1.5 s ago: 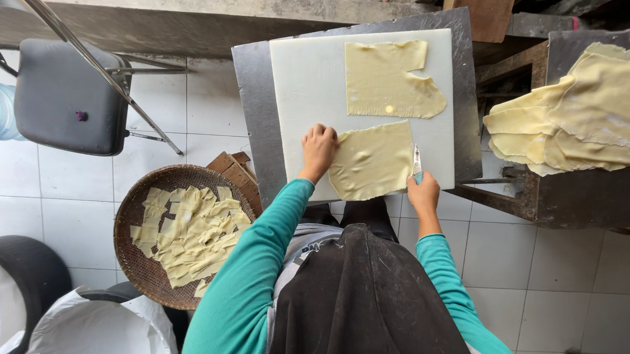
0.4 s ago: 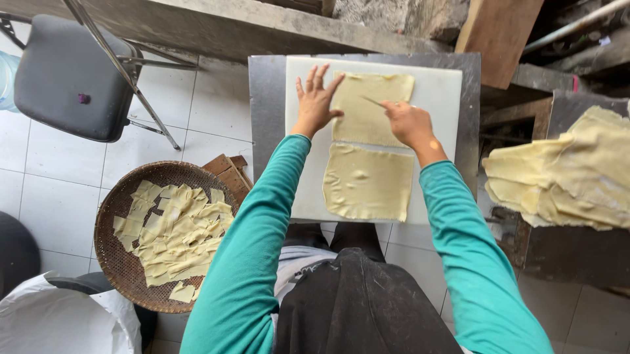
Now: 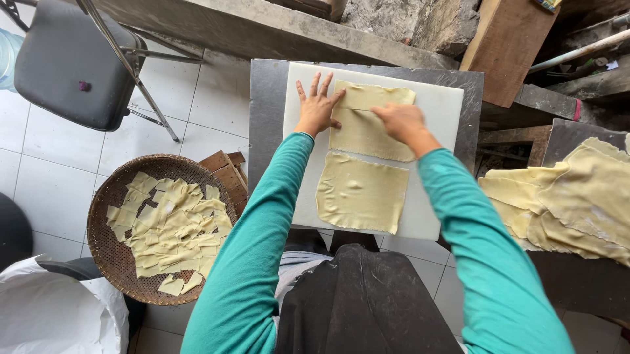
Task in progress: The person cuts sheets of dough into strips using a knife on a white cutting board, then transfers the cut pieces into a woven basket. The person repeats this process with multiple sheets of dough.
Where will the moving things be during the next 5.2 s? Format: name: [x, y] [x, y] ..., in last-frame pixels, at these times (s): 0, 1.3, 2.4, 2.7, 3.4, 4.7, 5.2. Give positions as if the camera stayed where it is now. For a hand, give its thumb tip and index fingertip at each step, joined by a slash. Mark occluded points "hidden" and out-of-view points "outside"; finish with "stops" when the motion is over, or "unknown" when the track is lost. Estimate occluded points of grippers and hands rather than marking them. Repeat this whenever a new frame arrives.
knife with teal handle: [370, 111] [361, 90] [391, 164] [346, 183] [333, 205] [390, 165] [413, 211]
left hand: [337, 131]/[343, 91] [350, 112]/[351, 88] [377, 109]/[375, 79] [333, 206]/[347, 166] [325, 216]/[337, 171] [374, 202]/[374, 172] [334, 224]/[333, 220]
right hand: [385, 116]/[373, 112] [361, 111]/[367, 91] [389, 184]/[393, 163] [359, 191]/[340, 181] [353, 215]/[332, 203] [388, 180]/[396, 163] [397, 219]/[404, 223]

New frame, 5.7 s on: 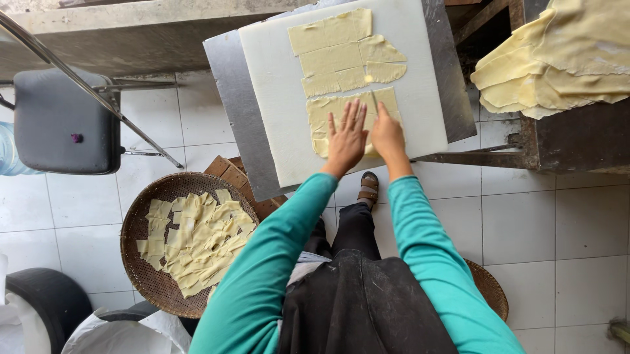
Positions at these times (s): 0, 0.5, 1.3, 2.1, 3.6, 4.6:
knife with teal handle: [376, 104] [398, 114] [433, 129] [401, 125] [196, 178] [417, 115]
white cutting board: [341, 89] [341, 89] [341, 89] [319, 116] [178, 271] [328, 116]
notched dough sheet: [342, 53] [342, 53] [342, 53] [342, 53] [151, 259] hidden
squarish dough sheet: [351, 123] [351, 123] [334, 136] [323, 146] [182, 266] hidden
left hand: [360, 132]/[363, 105] [367, 130]/[364, 108] [369, 170]/[372, 166] [270, 175]/[250, 179] [181, 340]/[195, 334] [258, 177]/[261, 182]
right hand: [376, 119]/[378, 104] [373, 189]/[381, 169] [420, 141]/[424, 136] [397, 133]/[407, 135] [208, 194]/[219, 188] [422, 121]/[432, 119]

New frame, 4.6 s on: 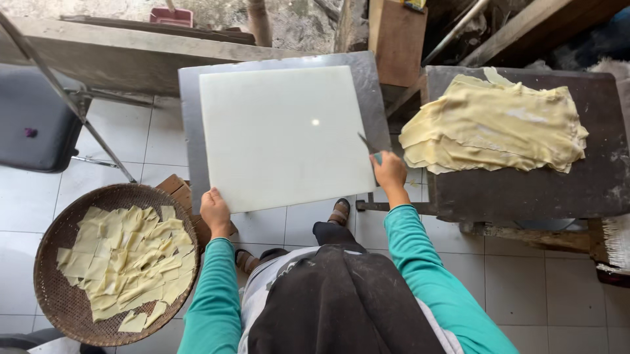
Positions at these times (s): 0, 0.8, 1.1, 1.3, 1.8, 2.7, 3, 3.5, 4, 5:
knife with teal handle: [370, 148] [525, 84] [496, 133] [522, 120] [400, 61] [382, 132] [343, 122] [297, 130] [353, 103] [256, 144]
white cutting board: [285, 137] [292, 125] stops
long rectangular dough sheet: [500, 120] [515, 84] [560, 67] [558, 56] [321, 79] [305, 128] [299, 134] [303, 134] [302, 138] [281, 123]
left hand: [213, 189]/[217, 194] [488, 69]/[485, 98] [556, 56]/[563, 54] [567, 30]/[576, 27] [268, 66]/[266, 61] [234, 145]/[230, 145] [268, 143]/[262, 125] [258, 159]/[237, 128] [258, 173]/[244, 139] [248, 170]/[247, 133]
right hand: [374, 153]/[384, 153] [501, 88]/[501, 90] [544, 119]/[514, 113] [560, 113]/[535, 100] [388, 71]/[391, 70] [367, 137]/[377, 137] [344, 137]/[346, 135] [307, 135]/[300, 129] [354, 107]/[356, 104] [272, 143]/[260, 145]

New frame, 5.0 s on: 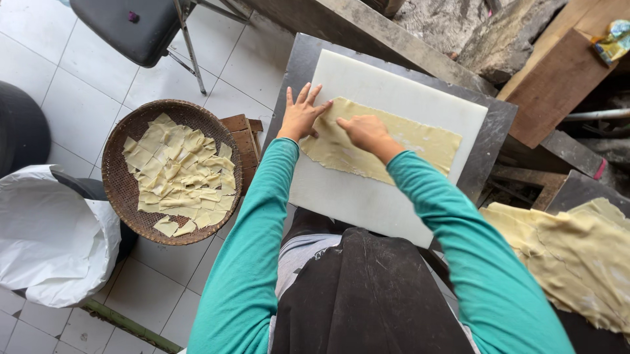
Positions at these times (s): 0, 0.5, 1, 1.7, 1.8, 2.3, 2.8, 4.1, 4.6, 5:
knife with teal handle: [337, 121] [345, 133] [353, 144] [356, 90] [356, 93] [386, 106] [377, 177] [450, 206] [344, 165] [213, 135]
white cutting board: [382, 146] [382, 146] [382, 146] [382, 146] [382, 146] [382, 146] [382, 146] [384, 143] [248, 200] [171, 202]
long rectangular dough sheet: [380, 144] [380, 144] [380, 144] [380, 144] [380, 144] [380, 144] [380, 144] [385, 149] [199, 222] [104, 236]
left hand: [315, 141]/[332, 103] [315, 145]/[331, 98] [311, 150]/[330, 109] [342, 118]/[344, 95] [343, 114]/[344, 92] [367, 109]/[367, 82] [377, 110]/[377, 84] [291, 148]/[285, 151] [196, 243]/[201, 245] [152, 262]/[161, 263]
right hand: [353, 129]/[339, 124] [471, 172]/[460, 160] [376, 155]/[361, 147] [355, 103]/[361, 87] [349, 112]/[360, 99] [381, 123]/[390, 108] [375, 198]/[385, 177] [441, 197]/[442, 202] [336, 180]/[340, 183] [213, 150]/[225, 150]

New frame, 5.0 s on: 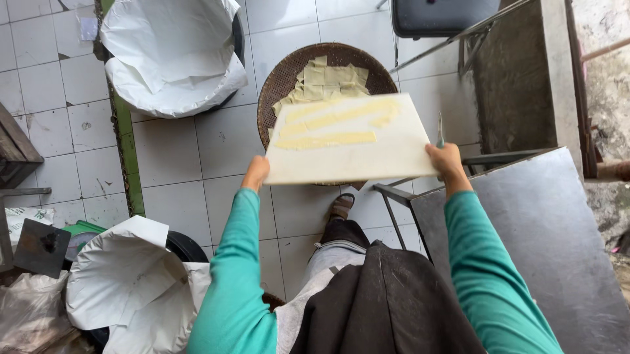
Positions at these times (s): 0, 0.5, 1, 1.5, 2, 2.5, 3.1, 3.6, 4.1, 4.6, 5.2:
knife with teal handle: [440, 134] [465, 208] [534, 330] outside outside outside outside outside outside outside outside
white cutting board: [349, 139] [367, 177] [508, 222] [563, 252] stops
left hand: [267, 155]/[267, 161] [269, 181]/[271, 187] [432, 172]/[422, 171] [561, 271]/[580, 265] outside outside outside outside outside outside outside
right hand: [427, 143]/[429, 150] [451, 221]/[447, 228] [537, 321]/[531, 324] outside outside outside outside outside outside outside outside

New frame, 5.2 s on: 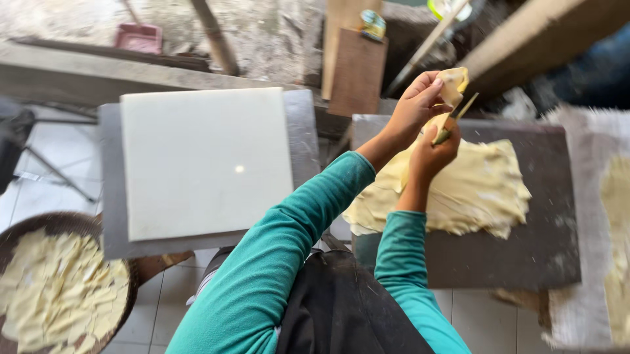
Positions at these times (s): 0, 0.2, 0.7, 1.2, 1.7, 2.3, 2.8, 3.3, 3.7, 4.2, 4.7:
knife with teal handle: [454, 120] [319, 136] [294, 162] [277, 180] [227, 185] [289, 180] [311, 203] [310, 205] [323, 218] [313, 190] [302, 198]
long tapered dough sheet: [438, 118] [299, 98] [225, 178] [231, 183] [205, 201] [212, 177] stops
small dough offcut: hidden hidden hidden hidden hidden hidden [305, 170] [285, 201] [298, 201] [295, 196] [298, 203]
left hand: [441, 77]/[451, 77] [259, 104]/[270, 95] [165, 213]/[159, 213] [186, 197]/[172, 196] [160, 210]/[150, 208] [273, 180]/[278, 158] [308, 156]/[307, 152] [283, 206]/[280, 189] [292, 218]/[289, 197] [286, 193]/[283, 184] [295, 208]/[297, 183]
right hand: [434, 125]/[447, 114] [308, 134]/[308, 123] [268, 193]/[280, 186] [272, 190]/[286, 181] [231, 195]/[232, 183] [290, 199]/[293, 179] [307, 215]/[315, 201] [308, 215]/[315, 203] [319, 228]/[326, 214] [306, 201]/[316, 193] [303, 211]/[305, 195]

